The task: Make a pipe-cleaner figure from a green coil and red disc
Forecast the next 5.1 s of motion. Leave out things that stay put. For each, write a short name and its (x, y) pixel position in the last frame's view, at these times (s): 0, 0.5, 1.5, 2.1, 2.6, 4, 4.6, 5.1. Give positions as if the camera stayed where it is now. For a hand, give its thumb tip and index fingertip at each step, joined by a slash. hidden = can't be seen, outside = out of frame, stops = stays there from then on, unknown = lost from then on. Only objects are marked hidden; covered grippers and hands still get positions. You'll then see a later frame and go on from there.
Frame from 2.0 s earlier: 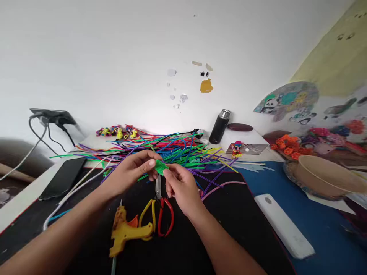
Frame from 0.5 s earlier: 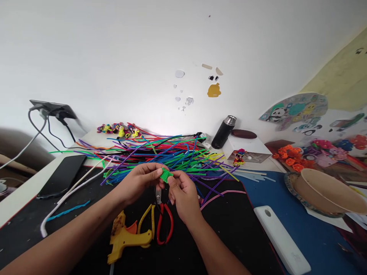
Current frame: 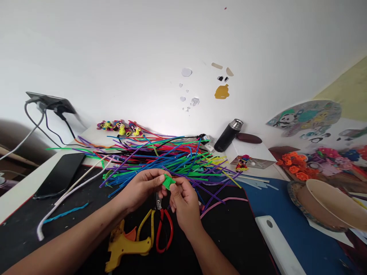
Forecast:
left hand: (168, 177)/(170, 179) (171, 181)/(174, 177) (171, 185)/(171, 181) (170, 189)/(171, 181) (165, 187)/(169, 181) (168, 183)/(171, 180) (170, 186)/(173, 179) (171, 185)/(171, 179)

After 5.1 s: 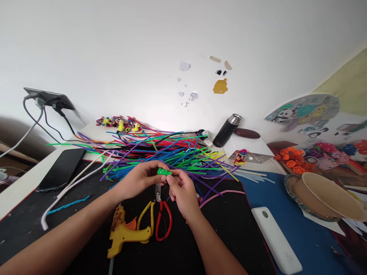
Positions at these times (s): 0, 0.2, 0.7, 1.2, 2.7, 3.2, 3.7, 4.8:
green pipe-cleaner coil with orange-red end: (164, 173) (163, 173) (162, 172) (163, 174) (163, 179) (162, 182) (164, 179) (162, 176)
left hand: (170, 177)/(169, 172) (171, 179)/(170, 171) (168, 176)/(169, 174) (170, 178)/(169, 177) (169, 184)/(163, 177) (167, 185)/(163, 179) (169, 183)/(163, 177) (171, 180)/(161, 174)
right hand: (167, 173)/(166, 175) (169, 172)/(169, 174) (176, 167)/(171, 173) (178, 167)/(172, 173) (170, 173)/(172, 181) (169, 174)/(169, 186) (172, 171)/(171, 181) (168, 174)/(167, 176)

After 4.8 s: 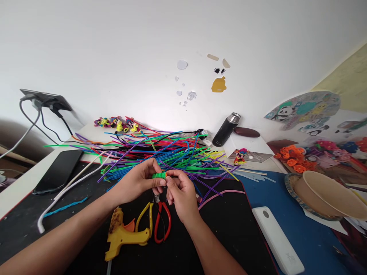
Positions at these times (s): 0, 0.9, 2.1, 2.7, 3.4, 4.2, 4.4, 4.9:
left hand: (169, 181)/(159, 175) (169, 177)/(164, 171) (165, 170)/(164, 168) (162, 172)/(165, 170) (165, 175)/(169, 167) (165, 174)/(168, 171) (165, 176)/(168, 172) (159, 185)/(165, 175)
right hand: (166, 175)/(165, 177) (166, 175)/(165, 175) (167, 173)/(165, 180) (163, 177)/(165, 183) (165, 175)/(167, 182) (160, 178)/(162, 183) stops

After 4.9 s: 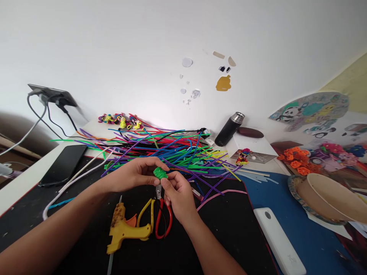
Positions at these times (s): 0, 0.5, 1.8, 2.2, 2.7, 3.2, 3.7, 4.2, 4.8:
green pipe-cleaner coil with orange-red end: (161, 174) (159, 177) (163, 171) (162, 172) (166, 170) (166, 171) (168, 167) (167, 166) (168, 173)
left hand: (162, 182)/(168, 172) (160, 184)/(164, 177) (167, 177)/(169, 168) (167, 176)/(167, 175) (165, 169)/(170, 167) (167, 169)/(169, 169) (168, 176)/(173, 160) (168, 173)/(172, 162) (168, 178)/(175, 167)
right hand: (162, 177)/(164, 182) (161, 177)/(165, 184) (165, 173)/(165, 180) (164, 174)/(164, 180) (167, 172)/(168, 180) (166, 173)/(168, 180) (171, 170)/(171, 177) (171, 170)/(170, 178) (174, 168)/(172, 180)

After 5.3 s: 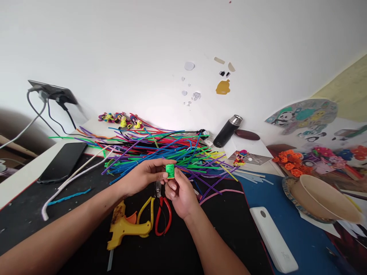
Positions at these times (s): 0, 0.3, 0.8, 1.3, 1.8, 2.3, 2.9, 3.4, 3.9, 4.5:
left hand: (171, 176)/(177, 165) (171, 176)/(177, 163) (172, 175)/(177, 164) (172, 172)/(175, 164) (170, 169)/(172, 164) (168, 171)/(173, 165) (169, 171)/(174, 166) (170, 170)/(173, 167) (171, 168)/(174, 165) (171, 178)/(176, 165)

